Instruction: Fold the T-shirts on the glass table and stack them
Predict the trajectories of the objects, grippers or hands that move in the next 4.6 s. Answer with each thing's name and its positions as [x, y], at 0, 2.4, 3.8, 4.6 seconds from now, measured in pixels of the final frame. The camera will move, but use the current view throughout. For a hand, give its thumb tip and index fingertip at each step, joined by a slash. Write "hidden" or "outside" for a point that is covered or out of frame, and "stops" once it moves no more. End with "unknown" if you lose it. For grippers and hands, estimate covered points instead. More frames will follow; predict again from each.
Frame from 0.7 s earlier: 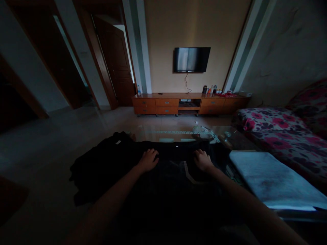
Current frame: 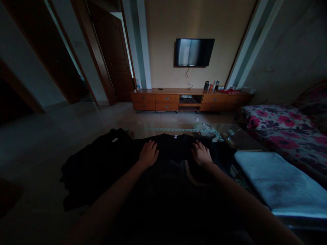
black T-shirt with grey print: [175, 177] hidden [177, 189] [178, 188]
right hand: [193, 149]/[193, 144] [199, 168]/[201, 160] stops

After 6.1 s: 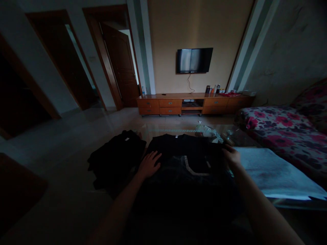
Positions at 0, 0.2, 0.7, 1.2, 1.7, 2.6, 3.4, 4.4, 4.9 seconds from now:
left hand: [159, 164]/[161, 154] [159, 164]/[161, 154] [159, 164]/[161, 154] [159, 164]/[161, 154] [159, 164]/[161, 154] [160, 164]/[161, 154] [159, 147]/[156, 142] [161, 145]/[156, 138] [158, 156]/[157, 149]
right hand: [222, 149]/[224, 145] [230, 150]/[232, 146] [225, 148]/[224, 141] [198, 164]/[190, 157] [196, 160]/[192, 152] [196, 155]/[200, 148] [192, 152]/[193, 145] [194, 144]/[199, 138] [198, 154]/[200, 147]

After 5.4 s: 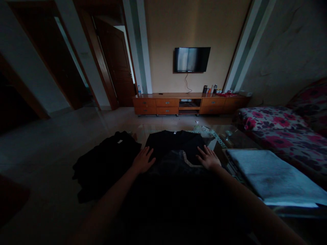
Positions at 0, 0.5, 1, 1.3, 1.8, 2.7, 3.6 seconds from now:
black T-shirt with grey print: [177, 171] [178, 172] [178, 167] [179, 171] [181, 178] stops
left hand: [155, 158]/[153, 149] [153, 168]/[149, 157] [153, 156]/[152, 149] [146, 163]/[147, 159] [126, 194]/[125, 194] [126, 198]/[125, 204] [124, 224]/[135, 202]
right hand: [197, 155]/[199, 147] [202, 163]/[203, 153] [200, 152]/[202, 145] [206, 156]/[209, 151] [237, 189]/[239, 184] [242, 190]/[243, 197] [247, 194]/[237, 187]

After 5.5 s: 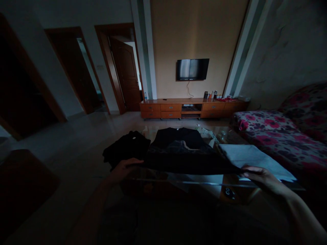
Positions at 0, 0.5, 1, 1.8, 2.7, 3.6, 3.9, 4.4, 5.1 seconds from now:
black T-shirt with grey print: [181, 153] [181, 169] [181, 161] [178, 155] [180, 154] stops
left hand: [139, 166]/[144, 163] [119, 202]/[123, 198] [139, 154]/[140, 152] [149, 147]/[149, 146] [161, 156]/[157, 150] [171, 166]/[168, 155] [162, 166]/[158, 155] [164, 160]/[161, 155] [164, 156]/[159, 149]
right hand: [243, 174]/[244, 172] [257, 192]/[261, 188] [230, 157]/[232, 158] [209, 147]/[210, 145] [201, 156]/[202, 150] [192, 163]/[195, 154] [207, 165]/[209, 156] [199, 159]/[203, 154] [200, 155]/[203, 149]

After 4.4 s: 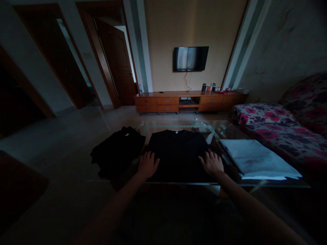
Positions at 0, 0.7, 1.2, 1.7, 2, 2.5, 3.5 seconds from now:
left hand: [159, 160]/[156, 154] [159, 156]/[154, 147] [154, 153]/[149, 146] [175, 166]/[175, 156] [158, 165]/[156, 154] [152, 168]/[148, 157] [163, 170]/[162, 158]
right hand: [199, 158]/[202, 152] [199, 152]/[203, 145] [207, 150]/[214, 146] [174, 164]/[176, 156] [199, 163]/[201, 153] [212, 168]/[210, 160] [190, 166]/[192, 156]

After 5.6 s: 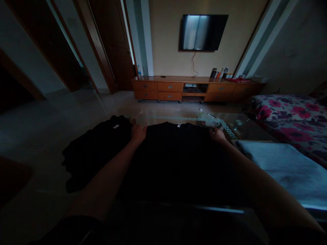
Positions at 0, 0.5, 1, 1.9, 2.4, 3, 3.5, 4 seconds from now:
black T-shirt with grey print: [180, 161] [180, 163] [184, 169] [183, 176] stops
left hand: [146, 127]/[143, 129] [149, 127]/[149, 124] [135, 148]/[139, 138] [145, 184]/[155, 175] [166, 180]/[166, 157] [174, 160]/[175, 146] [171, 160]/[164, 145] [149, 159]/[145, 145]
right hand: [210, 131]/[211, 129] [206, 130]/[208, 129] [233, 151]/[230, 147] [219, 190]/[215, 185] [197, 176]/[198, 159] [173, 156]/[176, 144] [185, 158]/[191, 146] [211, 161]/[216, 149]

